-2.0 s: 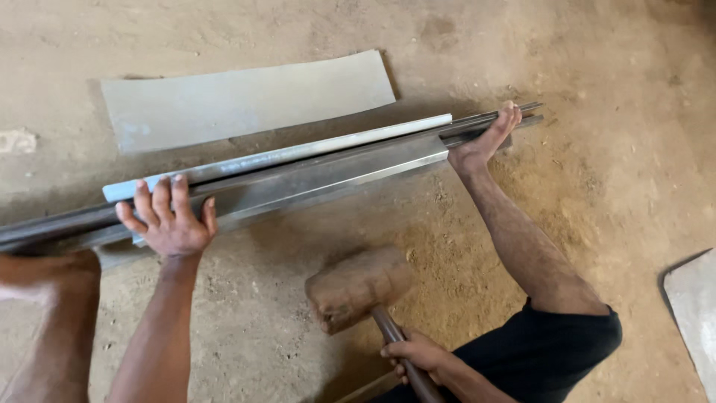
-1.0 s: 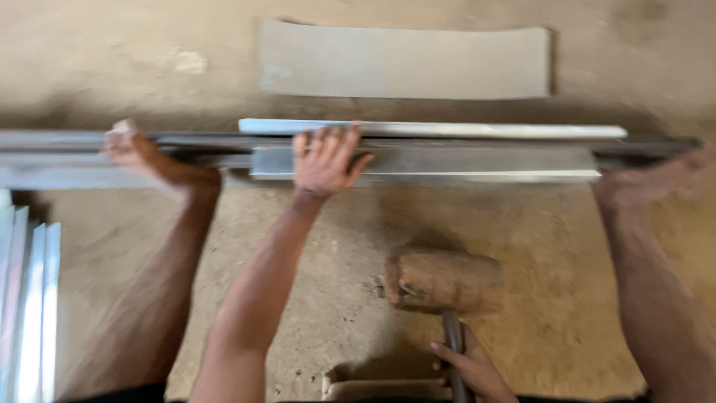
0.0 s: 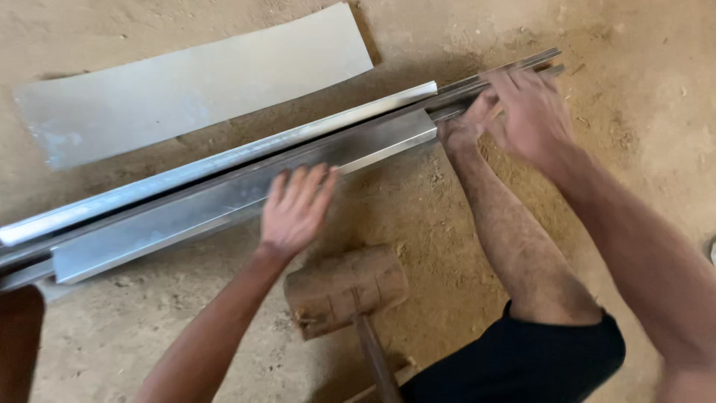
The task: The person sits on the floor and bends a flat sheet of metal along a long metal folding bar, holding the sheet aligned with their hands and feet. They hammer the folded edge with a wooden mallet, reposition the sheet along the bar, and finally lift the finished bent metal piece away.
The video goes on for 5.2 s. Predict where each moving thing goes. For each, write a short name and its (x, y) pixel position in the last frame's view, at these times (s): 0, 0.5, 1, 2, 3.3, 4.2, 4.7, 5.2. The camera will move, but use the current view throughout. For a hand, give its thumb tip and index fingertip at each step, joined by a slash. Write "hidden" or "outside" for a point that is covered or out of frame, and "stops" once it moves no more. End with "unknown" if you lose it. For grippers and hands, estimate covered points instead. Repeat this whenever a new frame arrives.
wooden mallet: (351, 302) (351, 302) (351, 302) (368, 265) (457, 151) (373, 195) (361, 129) (579, 14)
bent sheet metal channel: (233, 188) (248, 188) (242, 180) (251, 170) (226, 173) (231, 176) (244, 174) (251, 171)
long dark metal folding bar: (190, 188) (219, 184) (188, 184) (174, 182) stops
left hand: (320, 192)/(324, 165) (344, 171)/(352, 144) (327, 185)/(331, 155) (152, 199)/(113, 182) (166, 192)/(125, 171) (156, 196)/(123, 179) (151, 196)/(123, 182) (145, 198)/(118, 184)
right hand: (473, 124)/(477, 89) (463, 89)/(471, 90) (455, 82)/(466, 80) (376, 333)/(384, 314) (403, 245)/(403, 231) (350, 262)/(371, 236) (360, 202)/(366, 194) (432, 187)/(438, 196)

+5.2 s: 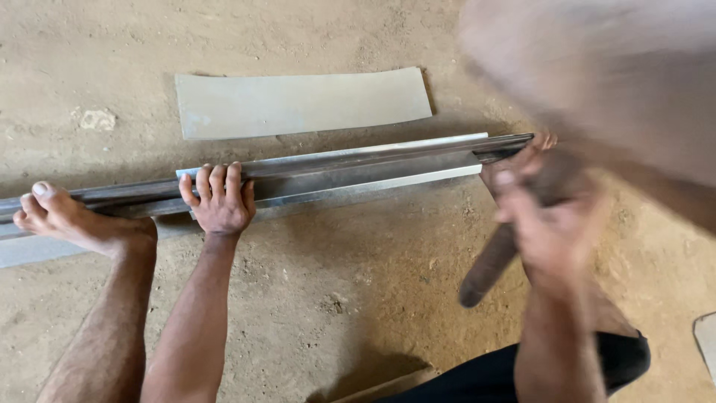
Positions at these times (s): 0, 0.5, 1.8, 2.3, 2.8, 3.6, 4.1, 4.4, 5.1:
wooden mallet: (599, 101) (397, 273) (363, 299) stops
bent sheet metal channel: (336, 174) (335, 174) (360, 205) (342, 104) (342, 97) (341, 90) (343, 118) stops
long dark metal folding bar: (268, 171) (268, 171) (313, 177) (299, 180) (347, 184) stops
left hand: (248, 178)/(235, 163) (269, 188)/(253, 167) (262, 214)/(260, 212) (353, 79)/(327, 80) (296, 107)/(281, 109) (358, 130)/(344, 144) (350, 151)/(345, 162) (359, 134)/(355, 140) (343, 122)/(346, 130)
right hand: (500, 186)/(504, 192) (411, 343)/(418, 316) (511, 130)/(505, 124) (489, 146)/(494, 140) (547, 228)/(560, 204) (489, 132)/(557, 120) (573, 216)/(561, 245) (562, 181)/(550, 226) (503, 166)/(493, 183)

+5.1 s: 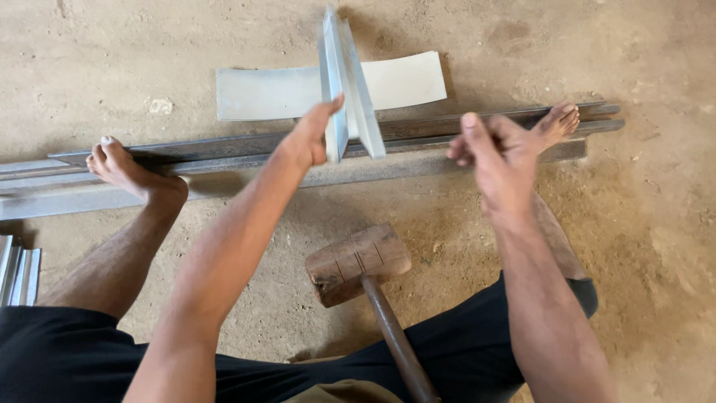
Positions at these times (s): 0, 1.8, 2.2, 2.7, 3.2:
bent sheet metal channel: (347, 92) (306, 32) (353, 128) (353, 117) (349, 118)
left hand: (341, 98)/(351, 109) outside (365, 175)/(372, 168) (355, 185)/(347, 169) (352, 142)/(359, 145)
right hand: (468, 123)/(466, 145) (366, 174)/(397, 139) (364, 148)/(364, 161) (350, 200)/(360, 184) (358, 146)/(357, 161)

